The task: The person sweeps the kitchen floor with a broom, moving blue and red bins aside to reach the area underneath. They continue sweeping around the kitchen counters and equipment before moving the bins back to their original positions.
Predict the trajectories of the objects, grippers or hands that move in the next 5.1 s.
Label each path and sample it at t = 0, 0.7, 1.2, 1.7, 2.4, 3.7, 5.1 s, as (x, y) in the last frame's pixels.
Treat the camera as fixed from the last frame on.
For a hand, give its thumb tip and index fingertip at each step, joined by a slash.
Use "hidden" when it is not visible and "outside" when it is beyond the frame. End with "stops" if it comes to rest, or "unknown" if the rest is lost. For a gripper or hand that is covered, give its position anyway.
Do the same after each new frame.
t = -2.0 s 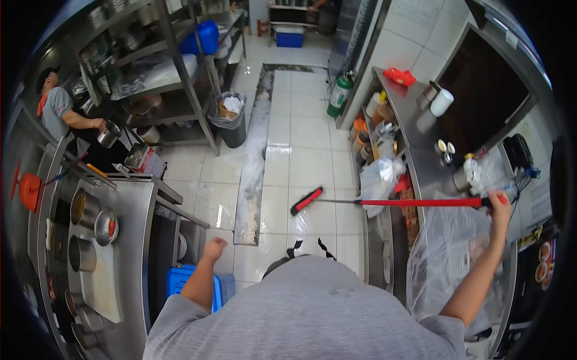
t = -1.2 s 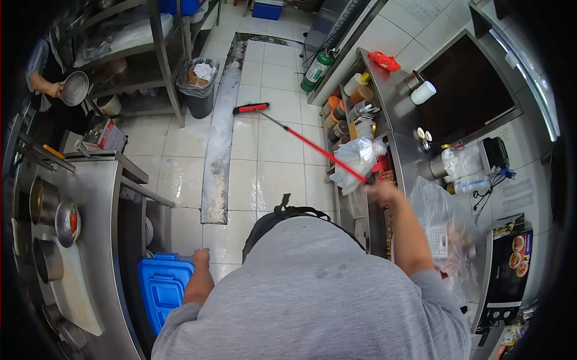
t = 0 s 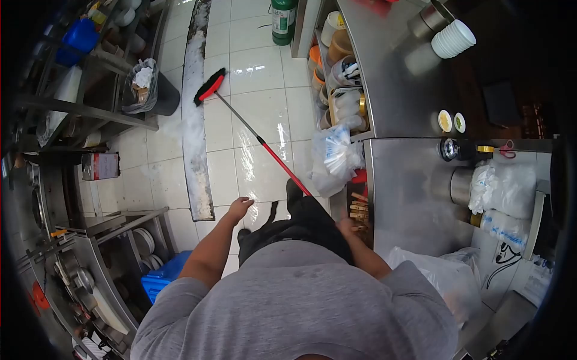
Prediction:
red-handled broom: (265, 146) (252, 107) (261, 123) (278, 140) (254, 125) (226, 312) (304, 262)
left hand: (252, 201)/(248, 199) (227, 233)/(220, 233) (234, 216)/(223, 208) (217, 215)/(212, 209) (214, 205)/(211, 198) (220, 233)/(223, 225) (356, 319)/(369, 328)
right hand: (335, 223)/(342, 209) (296, 185)/(298, 180) (297, 180)/(299, 177) (292, 166)/(293, 163) (279, 162)/(277, 161) (190, 325)/(195, 326) (273, 273)/(273, 271)

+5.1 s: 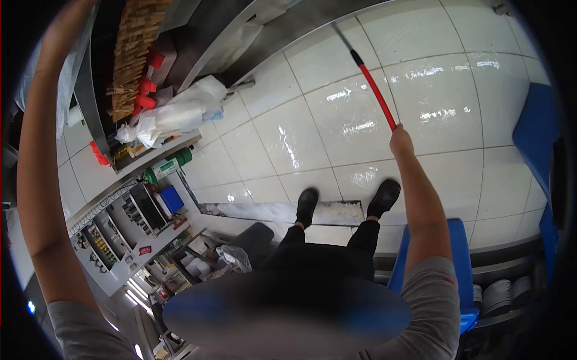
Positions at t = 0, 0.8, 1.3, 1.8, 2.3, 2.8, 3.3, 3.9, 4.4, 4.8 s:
red-handled broom: (363, 69) (351, 106) (335, 146) (417, 210) (497, 283) hidden hidden hidden (129, 303) (70, 309)

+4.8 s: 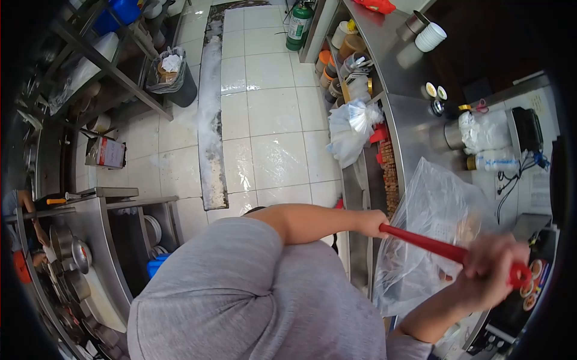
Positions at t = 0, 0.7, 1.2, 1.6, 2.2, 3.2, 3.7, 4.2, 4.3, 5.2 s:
red-handled broom: (389, 229) (447, 202) (342, 72) (386, 32) outside outside outside outside outside outside
left hand: (385, 239)/(382, 234) (420, 204)/(417, 202) (349, 102)/(344, 102) (384, 70)/(380, 70) (350, 22)/(347, 23) outside outside outside outside outside
right hand: (511, 255)/(498, 265) (545, 217)/(537, 222) (458, 86)/(462, 89) outside outside outside outside outside outside outside

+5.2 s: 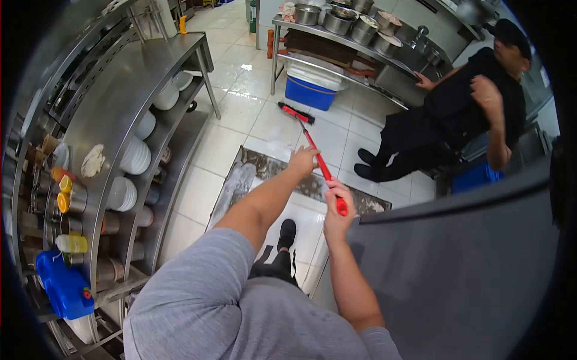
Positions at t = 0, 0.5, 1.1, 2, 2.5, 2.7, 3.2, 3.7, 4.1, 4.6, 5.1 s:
red-handled broom: (311, 142) (342, 93) (293, 58) (241, 35) (221, 23) (224, 18) (223, 36) (253, 83) (214, 139) (143, 182) (119, 250)
left hand: (319, 168)/(319, 153) (376, 123)/(362, 125) (322, 81)/(313, 84) (263, 47)/(258, 49) (282, 4)/(273, 10) (281, 5)/(276, 7) (284, 30)/(278, 33) (303, 59)/(295, 58) (240, 139)/(238, 145) (197, 146)/(195, 150) (152, 218)/(155, 229)
right hand: (328, 194)/(331, 195) (431, 76)/(431, 82) (329, 46)/(334, 47) (251, 39)/(255, 36) outside outside outside outside outside unknown

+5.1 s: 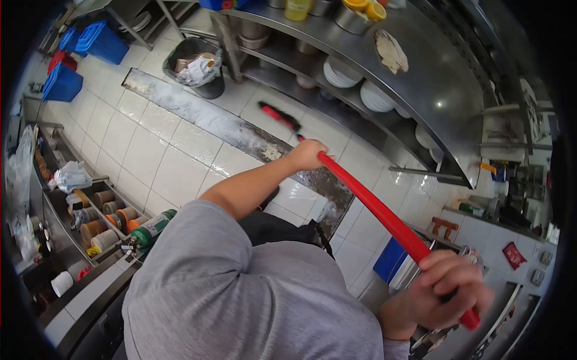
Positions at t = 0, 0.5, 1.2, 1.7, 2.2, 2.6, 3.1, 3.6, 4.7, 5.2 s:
red-handled broom: (323, 157) (351, 228) (348, 246) outside (364, 359) (375, 343) (403, 273) (397, 214) (386, 175) (305, 118)
left hand: (335, 159)/(320, 157) (358, 236)/(355, 227) (338, 253)/(335, 248) (317, 351)/(318, 347) (342, 332)/(342, 330) (354, 345)/(354, 343) (377, 268)/(374, 264) (367, 245)/(359, 237) (388, 219)/(385, 214) (316, 161)/(307, 158)
right hand: (473, 299)/(461, 284) (442, 348)/outside outside outside outside outside outside outside (496, 342)/(495, 321) (481, 213)/(470, 226)

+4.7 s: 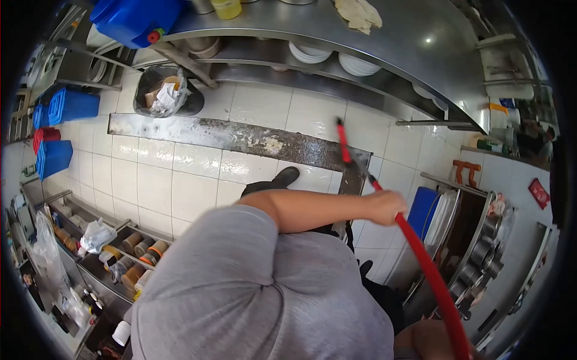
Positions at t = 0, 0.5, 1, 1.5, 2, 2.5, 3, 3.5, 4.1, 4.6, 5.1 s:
red-handled broom: (378, 188) (267, 149) (430, 201) (429, 165) (338, 178) (401, 191) (394, 200) (397, 246) (485, 289) (490, 272) (444, 234)
left hand: (397, 213)/(393, 207) (306, 169)/(295, 168) (415, 204)/(412, 199) (437, 190)/(424, 186) (345, 167)/(342, 163) (398, 213)/(395, 197) (341, 235)/(333, 227) (306, 249)/(300, 244) (326, 224)/(319, 218) (376, 229)/(371, 208) (453, 221)/(453, 222)

